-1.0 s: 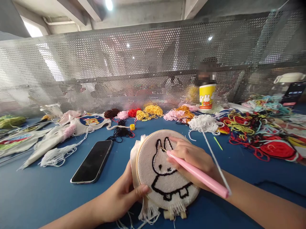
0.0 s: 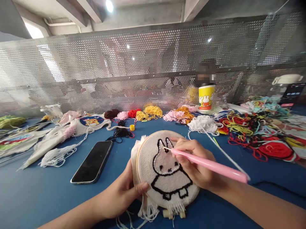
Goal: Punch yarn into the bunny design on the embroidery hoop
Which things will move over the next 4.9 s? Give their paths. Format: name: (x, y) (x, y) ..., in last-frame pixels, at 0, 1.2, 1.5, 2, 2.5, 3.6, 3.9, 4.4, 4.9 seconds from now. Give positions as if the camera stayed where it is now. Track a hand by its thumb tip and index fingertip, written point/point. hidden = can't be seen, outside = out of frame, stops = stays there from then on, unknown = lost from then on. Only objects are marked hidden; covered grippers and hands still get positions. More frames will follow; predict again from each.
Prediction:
wooden embroidery hoop with bunny design: (168, 172) (168, 171) (168, 171) (168, 170) (168, 171) (157, 154) (157, 154) (158, 153) (159, 152)
pink punch needle: (208, 165) (181, 167) (184, 162) (207, 159) (194, 162) (174, 144) (175, 152) (188, 144) (196, 144)
left hand: (147, 180)/(144, 152) (147, 184)/(144, 153) (148, 180)/(144, 150) (147, 179)/(144, 150) (147, 179)/(143, 151) (139, 168)/(137, 144) (137, 179)/(140, 153) (139, 167)/(137, 145) (138, 165)/(136, 143)
right hand: (177, 157)/(175, 154) (161, 157)/(161, 154) (167, 152)/(162, 151) (176, 151)/(175, 149) (171, 152)/(169, 151) (155, 135)/(157, 141) (152, 137)/(156, 142) (161, 136)/(162, 138) (165, 136)/(166, 137)

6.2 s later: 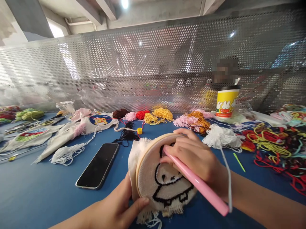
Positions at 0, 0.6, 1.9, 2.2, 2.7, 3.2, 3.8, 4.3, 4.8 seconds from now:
wooden embroidery hoop with bunny design: (168, 173) (170, 169) (155, 174) stops
pink punch needle: (193, 178) (233, 159) (168, 171) stops
tangled bundle of white yarn: (222, 137) (222, 137) (222, 137) (222, 137) (224, 136) (209, 144) (187, 138) (187, 132) (186, 131)
left hand: (145, 199)/(147, 162) (146, 184)/(145, 156) (145, 177)/(142, 166) (136, 171)/(133, 161) (213, 164)/(210, 164) (205, 127)/(201, 124) (188, 123)/(187, 122) (180, 113)/(181, 113) (175, 112)/(177, 112)
right hand: (165, 157)/(167, 160) (181, 149)/(188, 154) (163, 160)/(157, 163) (197, 171)/(184, 156) (217, 141)/(216, 137) (204, 119)/(202, 119) (201, 107)/(198, 105) (189, 122)/(190, 121) (199, 119)/(191, 121)

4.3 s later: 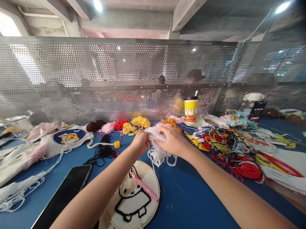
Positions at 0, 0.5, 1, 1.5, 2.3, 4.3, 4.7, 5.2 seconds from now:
tangled bundle of white yarn: (158, 146) (157, 145) (180, 137) (175, 147) (163, 148) (163, 146) (161, 143) (161, 141)
left hand: (153, 127)/(154, 126) (148, 127)/(150, 126) (148, 141)/(150, 139) (167, 143)/(166, 132) (158, 136)/(159, 137) stops
right hand: (159, 137)/(160, 136) (168, 133)/(162, 135) (185, 123)/(181, 122) (175, 132)/(176, 132) (165, 137)/(160, 137) (161, 134)/(159, 132) (163, 136)/(157, 132) (164, 134)/(160, 133)

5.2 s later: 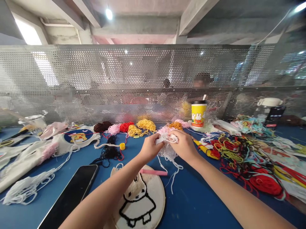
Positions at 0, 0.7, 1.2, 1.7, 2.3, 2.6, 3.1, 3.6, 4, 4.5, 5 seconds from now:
tangled bundle of white yarn: (167, 145) (166, 147) (168, 146) (174, 157) (177, 154) (181, 162) (182, 166) (165, 146) (159, 142) (164, 146) (175, 138)
left hand: (165, 140)/(164, 140) (158, 138)/(159, 137) (160, 141)/(160, 136) (173, 150)/(169, 136) (172, 146)/(172, 148) (181, 160)/(179, 150) (177, 161)/(177, 154) (162, 142)/(161, 137) (154, 136)/(152, 135) (168, 144)/(168, 145) (163, 137)/(163, 141)
right hand: (170, 139)/(167, 137) (173, 134)/(173, 136) (178, 127)/(174, 131) (175, 128)/(177, 137) (196, 117)/(171, 118) (193, 118)/(169, 118) (200, 113)/(173, 117) (194, 119)/(192, 117) (193, 126)/(194, 123) (170, 144)/(163, 133) (191, 123)/(188, 125)

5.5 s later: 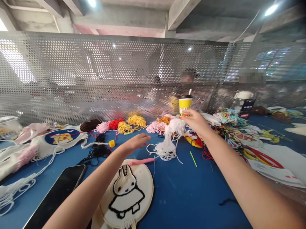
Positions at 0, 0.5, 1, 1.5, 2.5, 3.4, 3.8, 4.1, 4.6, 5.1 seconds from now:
tangled bundle of white yarn: (170, 139) (174, 137) (175, 142) (168, 155) (175, 152) (161, 144) (158, 141) (145, 125) (157, 140) (160, 137)
left hand: (152, 139)/(152, 141) (160, 156)/(158, 157) (154, 163)/(154, 169) (162, 139)/(162, 142) (135, 116)/(133, 123) (154, 135)/(155, 131) (153, 139)/(154, 134) (140, 130)/(140, 122) (149, 138)/(157, 130) (144, 134)/(150, 133)
right hand: (181, 116)/(179, 113) (162, 160)/(155, 154) (177, 129)/(177, 127) (161, 138)/(157, 141) (168, 137)/(167, 134) (165, 129)/(160, 132) (163, 129)/(159, 134) (173, 143)/(174, 146) (159, 138)/(154, 121) (169, 128)/(164, 126)

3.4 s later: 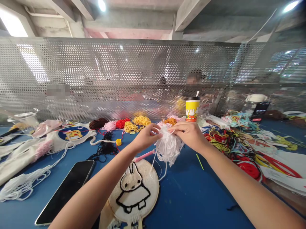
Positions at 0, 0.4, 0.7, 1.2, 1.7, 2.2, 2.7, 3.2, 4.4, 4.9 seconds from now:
tangled bundle of white yarn: (168, 144) (165, 141) (152, 125) (164, 140) (167, 137) (170, 143) (167, 138) (157, 132) (156, 147) (159, 144)
left hand: (162, 135)/(162, 131) (160, 139)/(161, 134) (147, 129)/(148, 122) (156, 137)/(165, 130) (151, 134)/(157, 133) (168, 139)/(166, 135) (166, 140)/(162, 125) (140, 119)/(138, 115) (160, 137)/(158, 138) (154, 126)/(158, 126)
right hand: (172, 130)/(167, 132) (171, 129)/(166, 134) (181, 143)/(181, 147) (167, 138)/(162, 121) (176, 129)/(171, 127) (171, 133)/(169, 134) (172, 144)/(162, 124) (183, 152)/(181, 153) (186, 121)/(190, 120) (180, 125)/(181, 117)

